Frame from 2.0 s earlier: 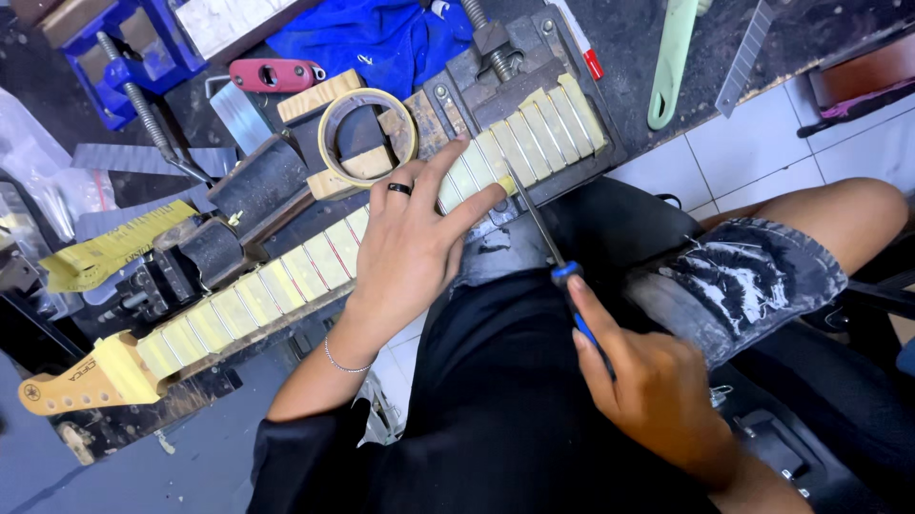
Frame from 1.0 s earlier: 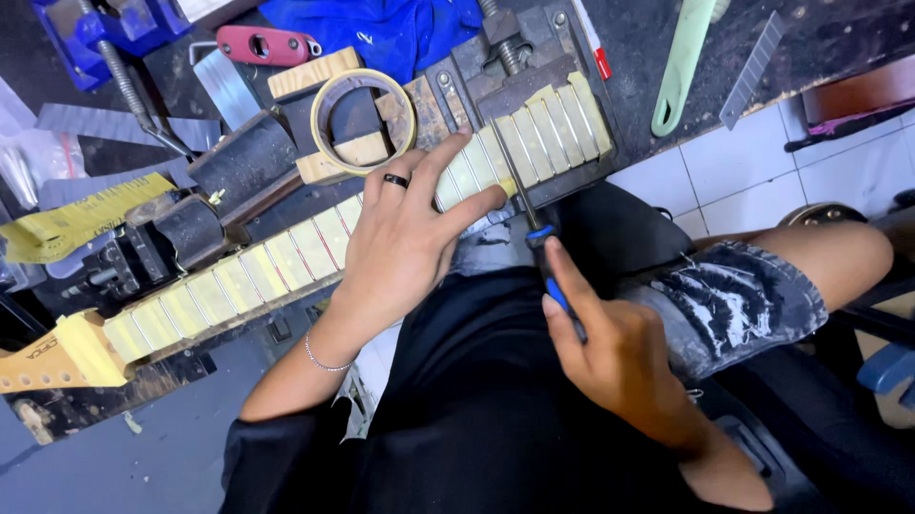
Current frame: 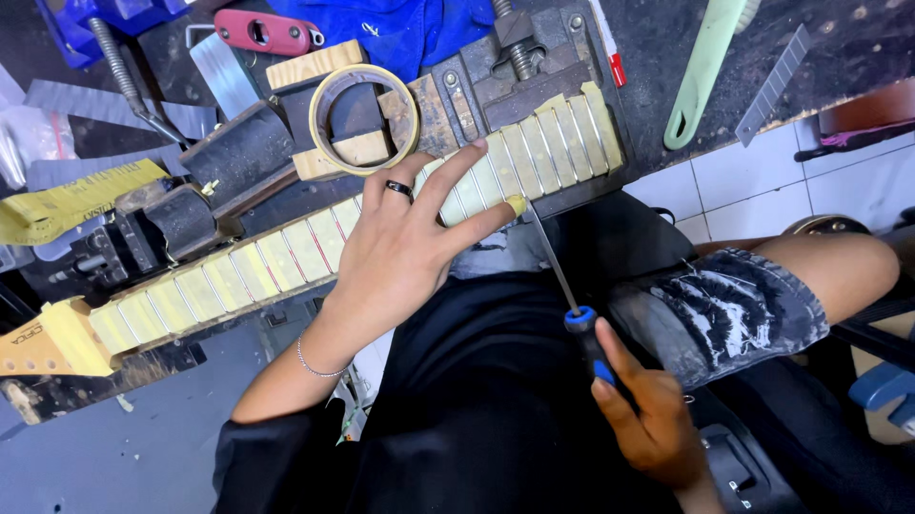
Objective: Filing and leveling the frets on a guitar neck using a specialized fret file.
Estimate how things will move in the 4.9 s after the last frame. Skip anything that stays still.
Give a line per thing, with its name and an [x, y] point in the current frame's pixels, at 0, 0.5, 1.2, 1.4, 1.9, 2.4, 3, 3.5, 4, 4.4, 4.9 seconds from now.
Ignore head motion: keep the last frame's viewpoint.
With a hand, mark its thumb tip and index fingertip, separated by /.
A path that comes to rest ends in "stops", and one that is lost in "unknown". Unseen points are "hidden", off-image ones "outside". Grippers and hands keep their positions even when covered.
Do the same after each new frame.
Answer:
fret file with blue and black handle: [578, 316] [578, 298] [574, 302] [562, 255] [556, 254] [554, 252] [560, 254] [565, 258] [565, 259] [557, 256] [554, 248]
left hand: [446, 213]/[504, 206] [446, 216]/[503, 204] [443, 216]/[504, 205] [451, 215]/[505, 201] [445, 220]/[505, 196] [448, 217]/[502, 193] [448, 225]/[501, 188] [454, 217]/[498, 183] stops
right hand: [598, 390]/[601, 326] [608, 365]/[603, 300] [590, 370]/[597, 313] [590, 321]/[585, 255] [578, 326]/[578, 260] [572, 323]/[579, 260] [591, 325]/[585, 258] [595, 326]/[587, 257] [593, 327]/[588, 259] [578, 328]/[581, 264] [581, 318]/[578, 254]

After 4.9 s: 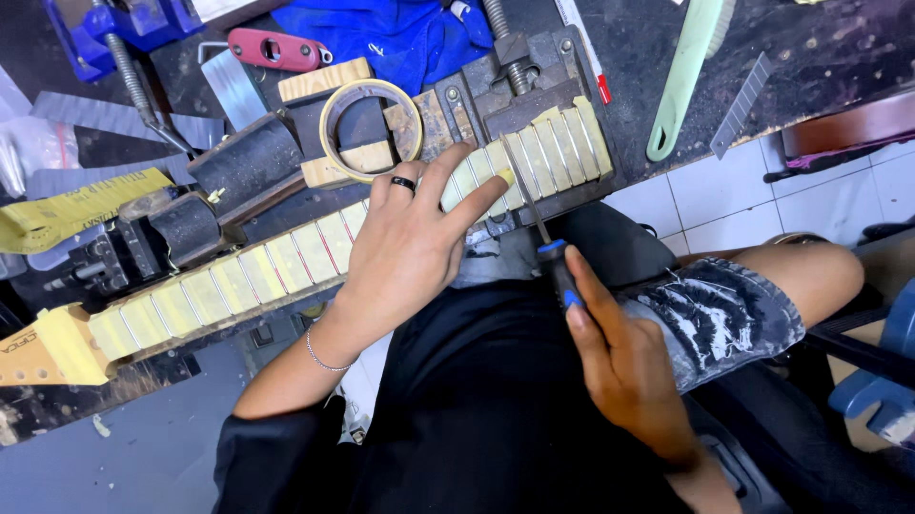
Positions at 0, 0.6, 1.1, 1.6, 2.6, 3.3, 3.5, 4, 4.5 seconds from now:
fret file with blue and black handle: [550, 248] [570, 270] [566, 272] [567, 267] [564, 272] [566, 308] [562, 288] [569, 301] [575, 297]
left hand: [451, 221]/[496, 182] [444, 225]/[498, 196] [448, 219]/[499, 212] [453, 215]/[485, 196] [445, 226]/[476, 197] [443, 219]/[506, 211] stops
right hand: [576, 314]/[572, 254] [607, 326]/[591, 271] [602, 325]/[584, 269] [610, 318]/[584, 266] [585, 334]/[585, 272] [572, 367]/[568, 331] [572, 347]/[569, 308] [584, 361]/[581, 323] [607, 357]/[597, 305]

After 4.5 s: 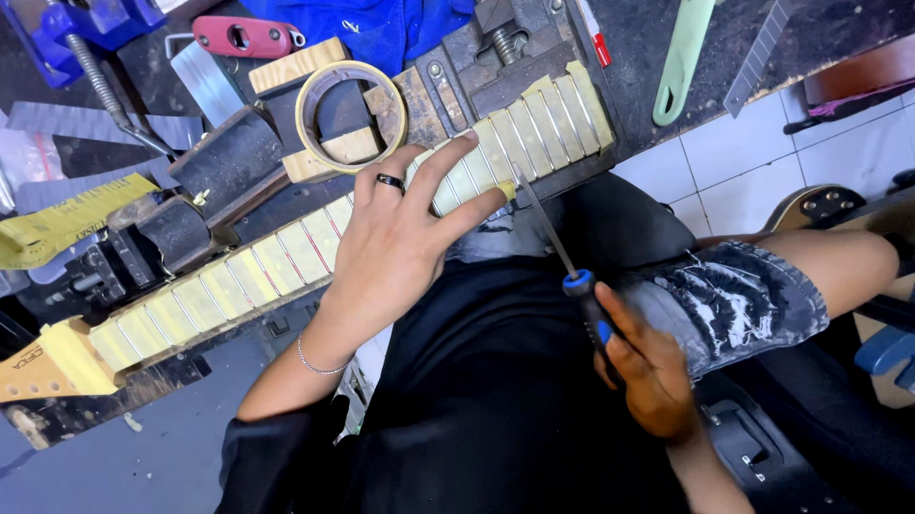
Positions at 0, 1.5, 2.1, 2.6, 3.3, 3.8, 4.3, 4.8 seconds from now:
fret file with blue and black handle: [578, 281] [575, 286] [556, 263] [553, 254] [570, 276] [572, 286] [574, 286] [560, 267]
left hand: [421, 208]/[495, 191] [415, 205]/[494, 192] [423, 207]/[498, 192] [425, 211]/[496, 190] [422, 213]/[489, 188] [418, 218]/[490, 186] [425, 212]/[472, 167] [429, 217]/[466, 164]
right hand: [614, 342]/[601, 288] [610, 349]/[600, 291] [581, 332]/[577, 280] [582, 322]/[576, 265] [609, 338]/[592, 276] [610, 352]/[593, 289] [619, 337]/[593, 277] [607, 319]/[580, 263]

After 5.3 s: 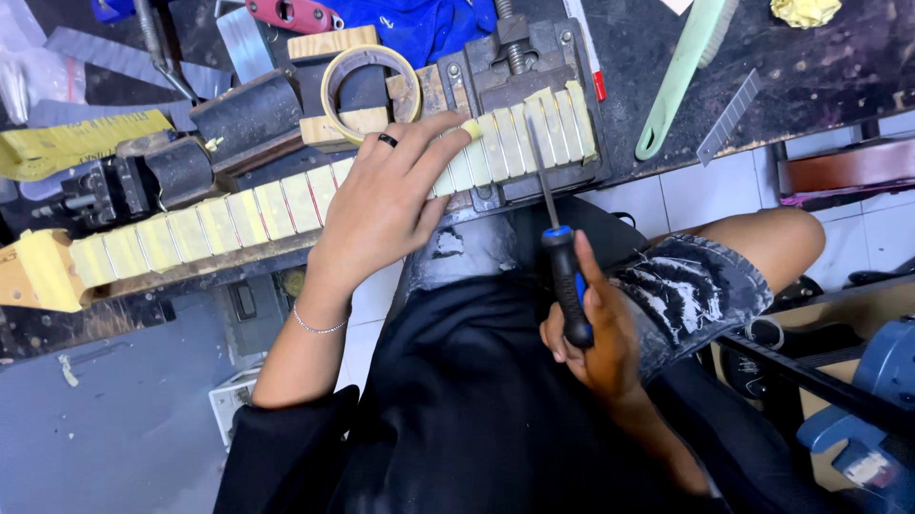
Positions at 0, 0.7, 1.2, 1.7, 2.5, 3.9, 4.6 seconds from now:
fret file with blue and black handle: [556, 234] [548, 256] [529, 261] [526, 262] [536, 276] [525, 261] [566, 234]
left hand: [445, 196]/[465, 139] [445, 199]/[448, 126] [444, 199]/[444, 122] [443, 200]/[446, 121] [445, 202]/[449, 128] [453, 187]/[453, 146] [447, 187]/[443, 140]
right hand: [593, 294]/[577, 236] [573, 327]/[570, 254] [541, 343]/[547, 262] [529, 340]/[543, 265] [545, 346]/[559, 277] [540, 335]/[547, 266] [569, 315]/[595, 243]

